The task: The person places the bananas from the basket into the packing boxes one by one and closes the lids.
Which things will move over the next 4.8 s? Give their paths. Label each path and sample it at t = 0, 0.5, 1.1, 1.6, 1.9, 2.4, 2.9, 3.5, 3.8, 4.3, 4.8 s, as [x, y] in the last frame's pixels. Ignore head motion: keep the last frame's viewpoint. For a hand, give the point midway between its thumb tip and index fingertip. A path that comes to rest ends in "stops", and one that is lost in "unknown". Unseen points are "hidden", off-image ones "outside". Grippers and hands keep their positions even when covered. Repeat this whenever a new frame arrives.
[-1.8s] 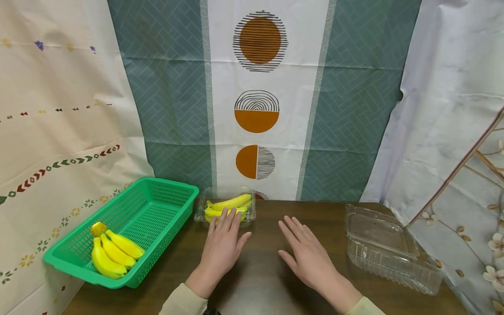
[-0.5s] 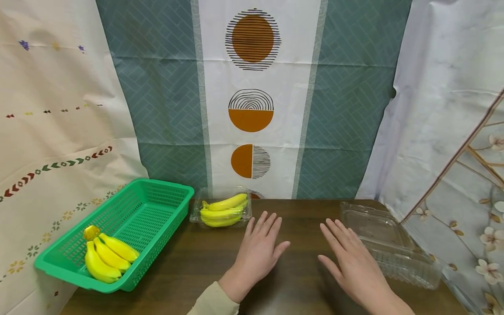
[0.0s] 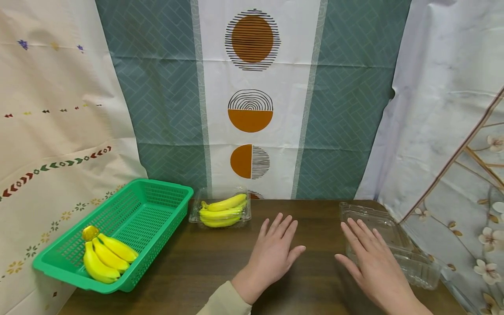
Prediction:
clear plastic clamshell box: [391, 242] [391, 242] [391, 242] [391, 242] [391, 242] [380, 245] [380, 243] [381, 247] [380, 248] [381, 249] [376, 246]
left hand: [298, 235] [311, 238] [328, 242] [345, 249] [356, 254] [367, 268] [372, 281] [373, 291] [372, 293] [371, 293] [367, 291]
right hand: [335, 241] [353, 244] [369, 248] [379, 250] [383, 252] [378, 262] [371, 270] [376, 273] [384, 271] stops

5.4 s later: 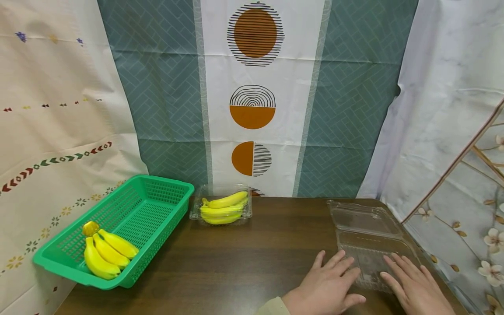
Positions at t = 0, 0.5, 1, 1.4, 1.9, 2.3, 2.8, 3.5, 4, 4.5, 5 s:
clear plastic clamshell box: [373, 245] [366, 242] [358, 240] [348, 237] [336, 235] [328, 234] [318, 234] [306, 233] [298, 232] [293, 231] [292, 231]
left hand: [362, 286] [356, 283] [346, 279] [337, 275] [324, 271] [315, 271] [305, 273] [290, 270] [281, 269] [275, 267] [274, 267]
right hand: [380, 266] [374, 262] [365, 259] [355, 256] [341, 253] [333, 252] [322, 251] [308, 250] [299, 250] unknown

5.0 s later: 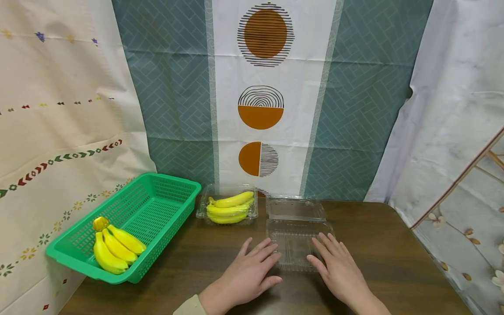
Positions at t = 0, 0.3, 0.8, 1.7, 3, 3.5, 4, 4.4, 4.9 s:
right hand: [308, 250] [315, 248] [323, 246] stops

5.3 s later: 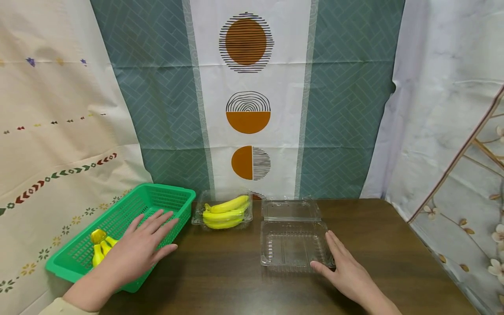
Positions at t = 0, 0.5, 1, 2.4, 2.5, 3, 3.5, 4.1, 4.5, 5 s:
bunch of yellow bananas: [102, 250] [102, 250] [102, 250] [102, 250] [102, 250] [124, 253] [124, 250] [135, 238] stops
left hand: [175, 235] [161, 234] [150, 236] [136, 254] [134, 256] [134, 259] [139, 258] [141, 253] [132, 242] [129, 245]

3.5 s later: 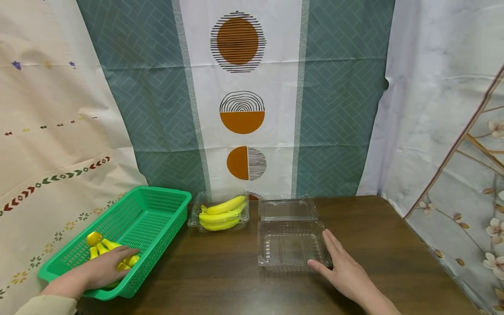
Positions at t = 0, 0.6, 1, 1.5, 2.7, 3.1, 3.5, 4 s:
bunch of yellow bananas: [112, 256] [123, 243] [127, 243] [127, 243] hidden [129, 235] [132, 222] [133, 216]
left hand: [134, 262] [136, 257] [127, 246] [124, 249] unknown

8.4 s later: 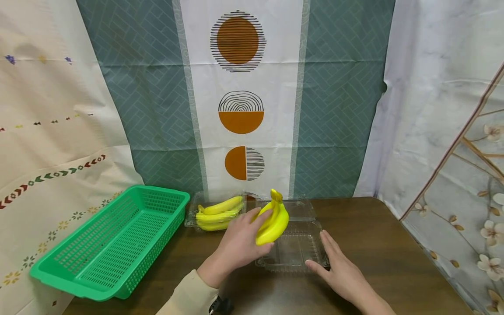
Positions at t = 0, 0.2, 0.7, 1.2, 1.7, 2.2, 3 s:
bunch of yellow bananas: [271, 220] [275, 222] [287, 226] [294, 231] [297, 235] [298, 237] [299, 240]
left hand: [269, 228] [274, 230] [285, 234] [293, 239] [296, 244] [296, 245] [296, 250]

